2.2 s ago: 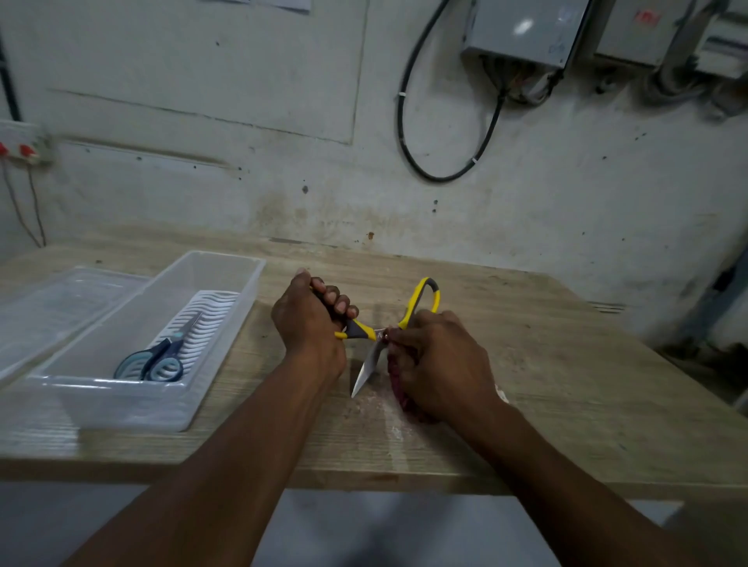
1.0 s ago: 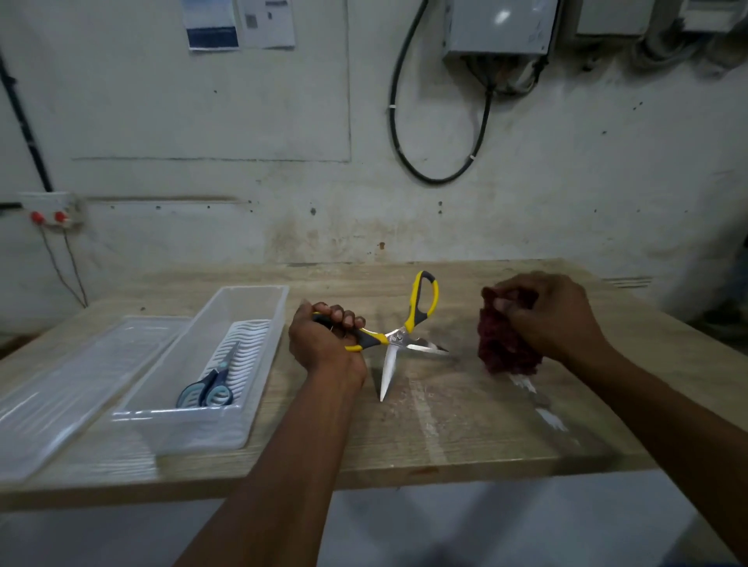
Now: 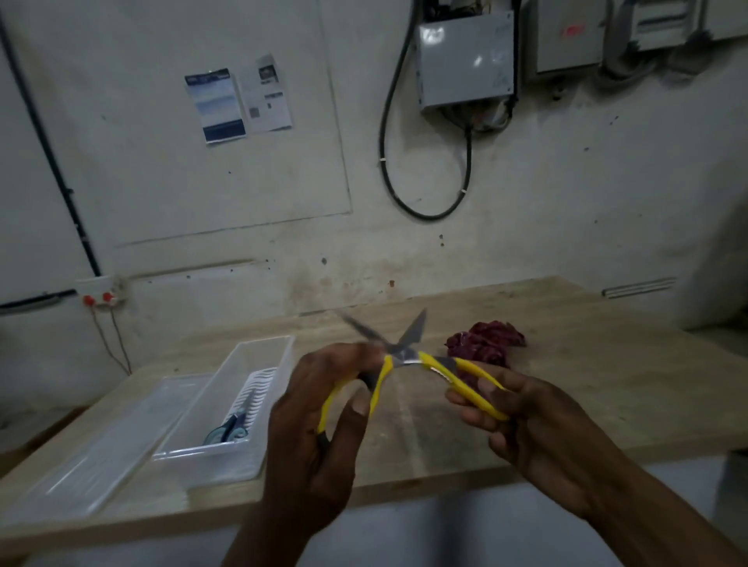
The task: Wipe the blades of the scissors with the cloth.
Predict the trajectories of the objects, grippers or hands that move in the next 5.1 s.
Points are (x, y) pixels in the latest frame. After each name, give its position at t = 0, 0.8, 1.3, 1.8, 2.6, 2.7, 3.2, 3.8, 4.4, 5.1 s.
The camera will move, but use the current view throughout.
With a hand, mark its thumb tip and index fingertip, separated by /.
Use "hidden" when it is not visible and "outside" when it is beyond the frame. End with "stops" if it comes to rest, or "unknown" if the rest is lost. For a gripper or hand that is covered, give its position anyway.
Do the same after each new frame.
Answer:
yellow and grey scissors: (403, 358) (407, 363) (395, 387) (395, 400) (398, 414) stops
maroon cloth: (484, 344) (484, 344) (470, 349) (497, 380) (427, 384) (428, 389) (434, 390) (419, 379) (433, 370) (423, 382)
left hand: (361, 386)/(376, 366) (457, 428)/(393, 370) (394, 438)/(380, 394) (383, 424)/(385, 379) (393, 429)/(391, 395) (390, 431)/(387, 398) (393, 432)/(390, 400) (393, 435)/(394, 411) (392, 430)/(393, 407) (395, 430)/(396, 405)
right hand: (481, 396)/(459, 382) (394, 475)/(391, 454) (462, 352)/(469, 346) (463, 373)/(468, 363) (412, 415)/(409, 406) (407, 405)/(406, 398) (424, 407)/(418, 399) (428, 413)/(417, 416) (428, 421)/(417, 407) (414, 437)/(404, 402)

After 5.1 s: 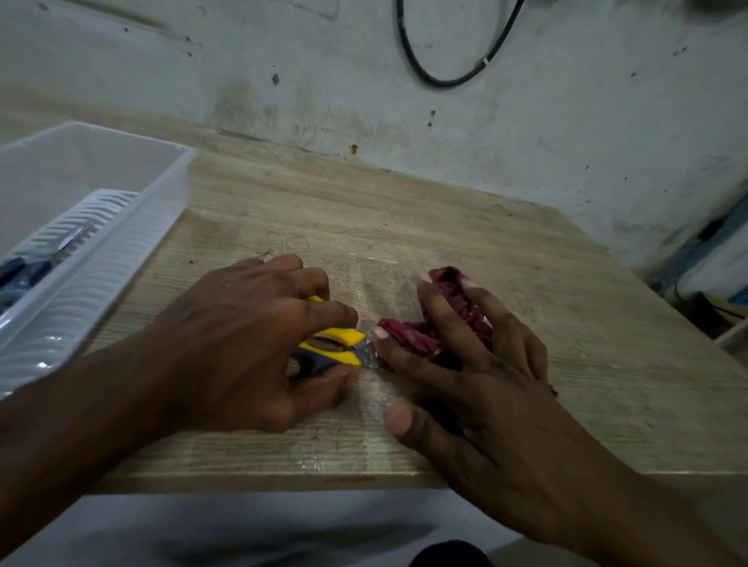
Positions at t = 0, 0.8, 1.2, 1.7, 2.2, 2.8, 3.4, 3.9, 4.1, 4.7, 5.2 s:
maroon cloth: (442, 325) (453, 311) (433, 321) (412, 319) (421, 324) (440, 320) (429, 301) (422, 302) (410, 300) (419, 311) (412, 308)
right hand: (397, 422)/(379, 335) (459, 318)/(445, 289) (425, 389)/(385, 348) (370, 424)/(368, 340) (365, 479)/(368, 339) (425, 413)/(413, 379) (393, 379)/(374, 335) (395, 415)/(378, 339) (383, 428)/(367, 338) (399, 430)/(369, 348) (417, 369)/(403, 329)

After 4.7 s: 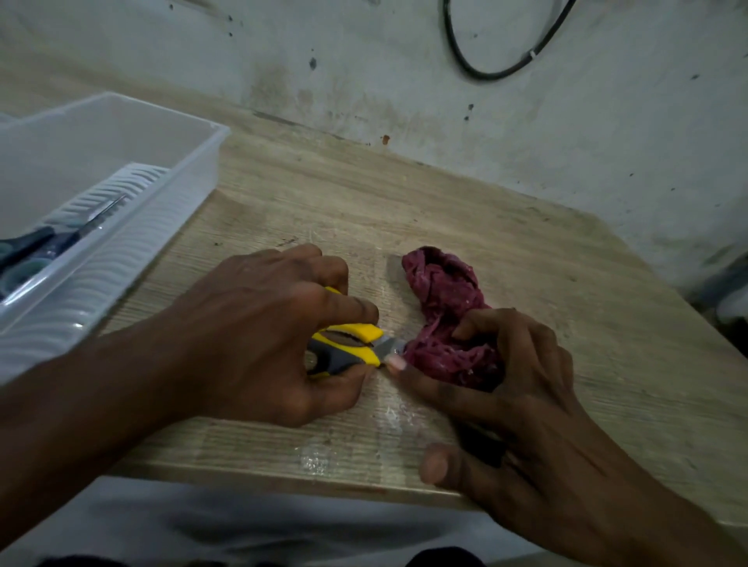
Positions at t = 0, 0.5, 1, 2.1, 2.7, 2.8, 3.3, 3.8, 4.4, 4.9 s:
yellow and grey scissors: (375, 347) (375, 342) (351, 333) (366, 327) (344, 440) (329, 437) (295, 432) (328, 423) stops
maroon cloth: (450, 318) (445, 314) (427, 306) (529, 307) (563, 337) (540, 340) (415, 362) (453, 366) (475, 374) (521, 398)
left hand: (364, 381)/(386, 330) (363, 379)/(382, 324) (361, 374)/(368, 325) (352, 368)/(364, 316) (329, 470)/(322, 420) (301, 488)/(312, 432) (298, 467)/(319, 364) (300, 459)/(319, 366) (306, 456)/(312, 360) (301, 457)/(306, 364)
right hand: (419, 446)/(392, 351) (441, 378)/(429, 334) (387, 398)/(379, 339) (506, 394)/(476, 310) (529, 391)/(515, 345) (514, 400)/(497, 356) (358, 502)/(339, 430) (444, 532)/(441, 445) (450, 500)/(428, 427) (423, 491)/(409, 439)

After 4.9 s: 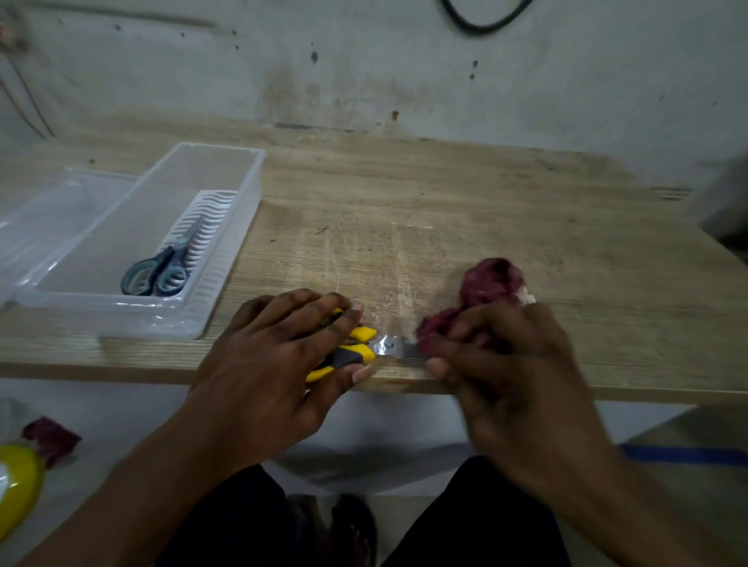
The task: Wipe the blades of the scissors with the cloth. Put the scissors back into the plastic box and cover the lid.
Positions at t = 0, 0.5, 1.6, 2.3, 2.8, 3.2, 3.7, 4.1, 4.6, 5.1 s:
yellow and grey scissors: (369, 345) (363, 345) (371, 346) (255, 254) (172, 195) (154, 229) (175, 237) stops
maroon cloth: (479, 302) (445, 302) (490, 301) (464, 326) stops
clear plastic lid: (53, 222) (53, 222) (53, 222) (53, 222) (53, 222) (53, 222) outside (60, 148) (152, 203) (137, 196)
left hand: (354, 364)/(349, 311) (355, 362)/(345, 314) (355, 364)/(346, 315) (209, 207)/(297, 265) outside outside outside (79, 207)/(112, 166) (195, 315)/(199, 236) (72, 224)/(90, 228)
right hand: (433, 373)/(423, 346) (399, 371)/(393, 353) (534, 281)/(531, 255) (271, 288)/(268, 311) (206, 158)/(203, 181) (167, 192)/(190, 211) (219, 183)/(226, 172) (260, 157)/(236, 195) (210, 191)/(247, 182) (182, 224)/(216, 198)

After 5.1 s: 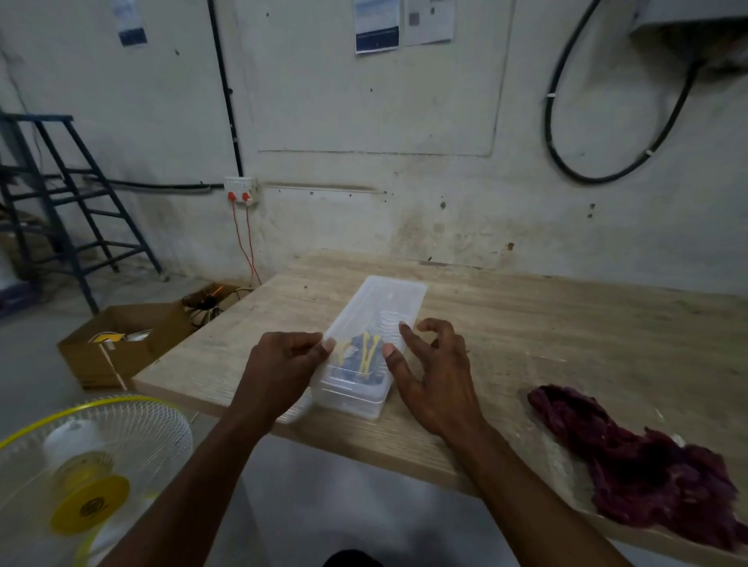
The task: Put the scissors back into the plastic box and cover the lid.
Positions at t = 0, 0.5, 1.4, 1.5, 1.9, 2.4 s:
clear plastic lid: (372, 327) (378, 326) (382, 328) (383, 329) (373, 329) (379, 358)
left hand: (330, 340)/(336, 342) (407, 349)/(367, 309) (406, 351)/(372, 307) (406, 349)/(372, 306) (392, 331)/(364, 306) (448, 313)/(415, 296)
right hand: (392, 346)/(402, 327) (417, 286)/(421, 291) (368, 277)/(378, 287) (370, 279)/(376, 289) (361, 276)/(380, 272) (608, 471)/(588, 397)

